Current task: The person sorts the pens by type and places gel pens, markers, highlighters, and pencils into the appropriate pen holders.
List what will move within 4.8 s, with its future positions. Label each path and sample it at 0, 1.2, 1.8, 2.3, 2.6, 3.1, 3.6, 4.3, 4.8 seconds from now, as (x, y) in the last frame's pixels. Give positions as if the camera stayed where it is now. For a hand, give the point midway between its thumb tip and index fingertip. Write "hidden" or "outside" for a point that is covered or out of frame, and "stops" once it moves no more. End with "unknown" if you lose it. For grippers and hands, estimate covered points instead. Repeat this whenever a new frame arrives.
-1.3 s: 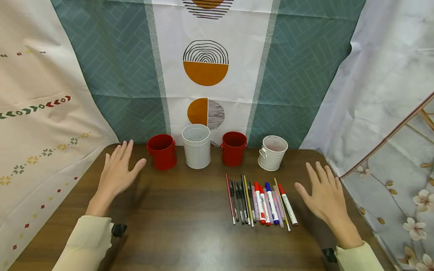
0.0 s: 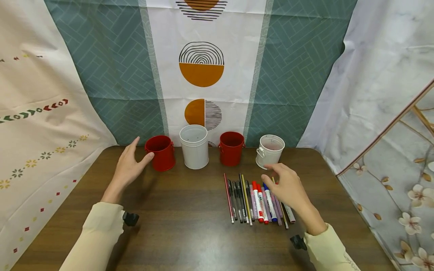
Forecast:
red pencil: (229, 198) (229, 198) (226, 198) (219, 199) (218, 194) (217, 180) (213, 172) (198, 153) (190, 139)
right hand: (262, 172) (226, 197) (225, 200) (219, 205) (217, 198) (218, 186) (213, 178) (197, 159) (188, 146)

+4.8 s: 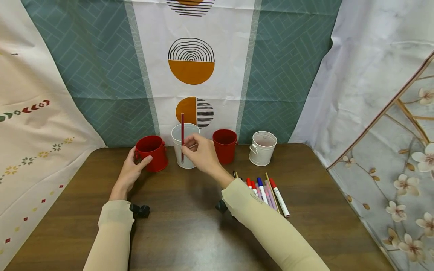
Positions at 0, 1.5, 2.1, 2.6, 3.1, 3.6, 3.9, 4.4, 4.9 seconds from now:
red pencil: (182, 138) (156, 125) (152, 130) (152, 134) (155, 143) (152, 141) stops
right hand: (181, 146) (155, 128) (151, 133) (151, 139) (152, 137) (179, 127) (202, 136) (225, 158) (229, 178)

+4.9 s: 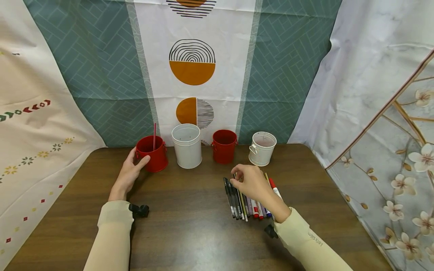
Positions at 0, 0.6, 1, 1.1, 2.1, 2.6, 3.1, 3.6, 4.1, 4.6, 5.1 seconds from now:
black gel pen: (229, 198) (229, 198) (229, 197) (229, 197) (225, 200) (222, 194) (222, 183) (224, 177) (225, 175) (226, 172) (221, 155)
left hand: (141, 150) (141, 150) (140, 150) (140, 150) (133, 138) (143, 133) (168, 134) (173, 134) (176, 139) (177, 142) (177, 142)
right hand: (229, 178) (227, 191) (227, 194) (227, 195) (224, 200) (220, 194) (220, 185) (221, 179) (222, 176) (224, 174) (219, 158)

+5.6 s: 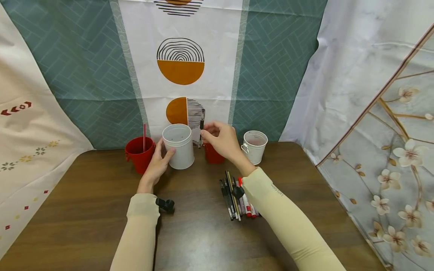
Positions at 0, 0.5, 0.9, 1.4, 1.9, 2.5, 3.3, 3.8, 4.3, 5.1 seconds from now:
black gel pen: (201, 129) (190, 115) (183, 113) (181, 123) (181, 128) (173, 138) hidden hidden hidden hidden
right hand: (200, 131) (187, 116) (181, 114) (179, 124) (179, 128) (187, 127) (219, 156) (223, 169) (220, 184) (217, 198)

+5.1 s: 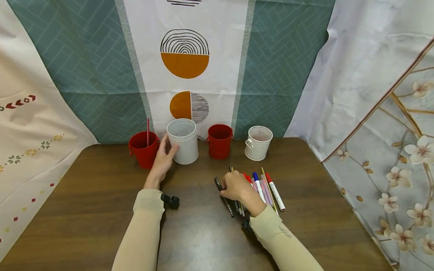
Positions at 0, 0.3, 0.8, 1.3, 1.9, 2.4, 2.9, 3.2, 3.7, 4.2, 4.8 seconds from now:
black gel pen: (224, 196) (222, 195) (219, 190) (217, 176) (216, 164) (207, 141) (199, 116) (191, 105) (187, 109) (187, 118) (186, 122)
right hand: (221, 193) (219, 193) (215, 187) (214, 175) (214, 162) (205, 140) (197, 114) (190, 105) (185, 107) (185, 116) (184, 121)

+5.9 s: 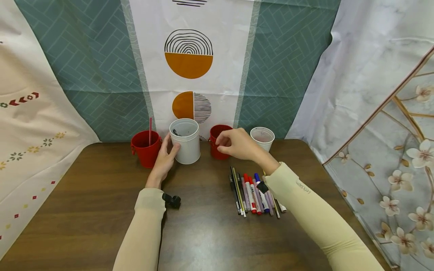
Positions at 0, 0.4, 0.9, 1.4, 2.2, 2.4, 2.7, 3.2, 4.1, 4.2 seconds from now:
black gel pen: (235, 195) (235, 195) (235, 195) (231, 197) (224, 192) (221, 185) (219, 170) (211, 143) (196, 109) (194, 109)
right hand: (215, 147) (230, 170) (231, 188) (227, 193) (219, 191) (216, 183) (215, 169) (209, 143) (194, 109) (193, 108)

